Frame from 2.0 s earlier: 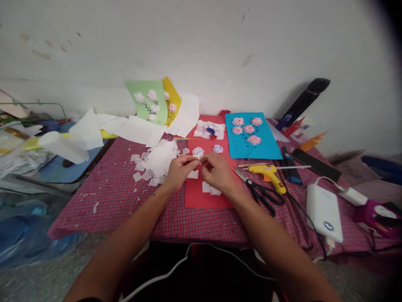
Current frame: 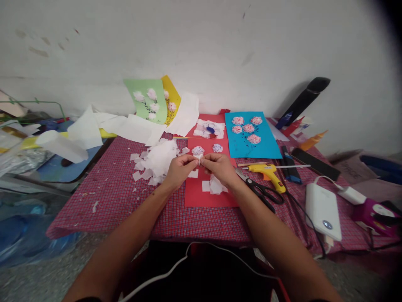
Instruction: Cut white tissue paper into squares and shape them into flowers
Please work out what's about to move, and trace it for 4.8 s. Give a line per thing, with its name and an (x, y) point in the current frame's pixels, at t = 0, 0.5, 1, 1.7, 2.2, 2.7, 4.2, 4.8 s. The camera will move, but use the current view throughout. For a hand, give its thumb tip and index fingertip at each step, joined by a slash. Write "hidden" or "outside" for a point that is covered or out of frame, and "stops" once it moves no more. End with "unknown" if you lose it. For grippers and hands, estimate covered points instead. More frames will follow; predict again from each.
white tissue paper square: hidden hidden hidden hidden hidden (209, 155) (201, 170) (201, 170)
left hand: (198, 161)/(199, 163) (199, 161)/(199, 162) (198, 161)/(199, 162) (200, 163)/(199, 161) (196, 161)/(195, 161) (191, 159)/(190, 159) (195, 160)/(193, 158) (197, 162)/(197, 160)
right hand: (201, 160)/(204, 166) (201, 160)/(205, 166) (200, 162)/(201, 164) (201, 160)/(204, 165) (203, 159)/(206, 163) (212, 156)/(214, 157) (206, 158)/(206, 158) (203, 157)/(203, 164)

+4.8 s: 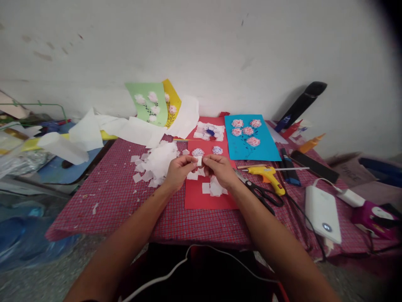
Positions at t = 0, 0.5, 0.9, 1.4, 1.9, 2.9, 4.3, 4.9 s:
right hand: (203, 159)/(203, 166) (199, 163)/(203, 166) (199, 161)/(205, 165) (200, 161)/(204, 166) (201, 162)/(204, 167) (197, 169)/(199, 166) (200, 164)/(201, 167) (200, 162)/(202, 169)

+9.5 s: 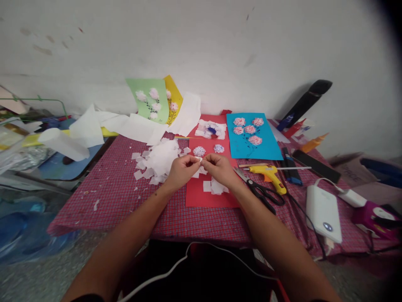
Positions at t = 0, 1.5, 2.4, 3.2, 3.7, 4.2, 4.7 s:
white tissue paper square: (202, 160) (201, 160) (199, 160) (199, 160) (200, 160) (201, 159) (208, 154)
white tissue paper square: hidden hidden hidden hidden hidden (193, 158) (197, 173)
left hand: (201, 163)/(199, 165) (201, 163)/(199, 165) (200, 162)/(198, 163) (200, 162)/(198, 163) (199, 160)/(195, 161) (195, 158)/(191, 159) (194, 171)/(194, 172)
right hand: (202, 161)/(207, 167) (203, 161)/(207, 168) (202, 161)/(207, 166) (203, 161)/(207, 167) (204, 159)/(207, 165) (206, 157)/(210, 164) (213, 155)/(216, 161)

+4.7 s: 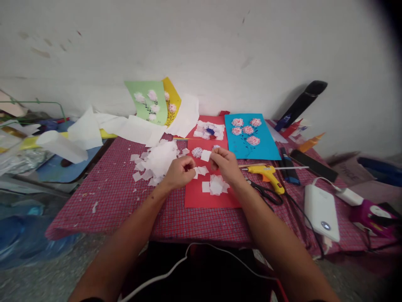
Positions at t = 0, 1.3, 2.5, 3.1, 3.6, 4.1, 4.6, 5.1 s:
white tissue paper square: (206, 155) (198, 162) stops
left hand: (193, 172)/(193, 173) (199, 165)/(199, 164) (198, 161)/(194, 157) (199, 163)/(199, 162) (198, 162)/(198, 162) (199, 162)/(198, 162) (200, 165)/(201, 159) (195, 160)/(196, 160)
right hand: (211, 156)/(214, 162) (200, 163)/(203, 168) (200, 164)/(204, 168) (200, 163)/(202, 165) (199, 164)/(199, 164) (200, 162)/(201, 166) (201, 160)/(203, 165) (202, 160)/(205, 164)

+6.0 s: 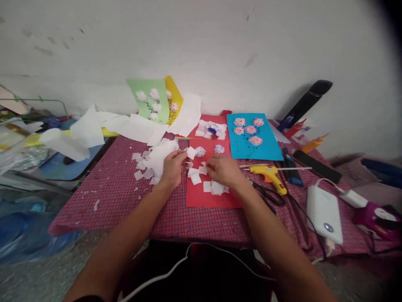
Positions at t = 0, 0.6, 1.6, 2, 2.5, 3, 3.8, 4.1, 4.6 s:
white tissue paper square: (191, 153) hidden (194, 175) (194, 175) (194, 175) (194, 175) (194, 175) (194, 175) hidden
white tissue paper square: (192, 172) hidden hidden (200, 165) (201, 162) stops
left hand: (189, 154)/(187, 154) (199, 171)/(208, 168) (191, 159)/(193, 156) (196, 155)/(198, 159) (200, 163)/(199, 163) (200, 162)/(198, 162) (200, 162)/(199, 163) stops
right hand: (210, 167)/(208, 168) (219, 158)/(214, 158) (201, 179)/(197, 178) (206, 165)/(206, 165) (205, 158)/(210, 158) (204, 162)/(204, 161) (204, 161)/(200, 164) (204, 161)/(201, 163) (200, 162)/(204, 165)

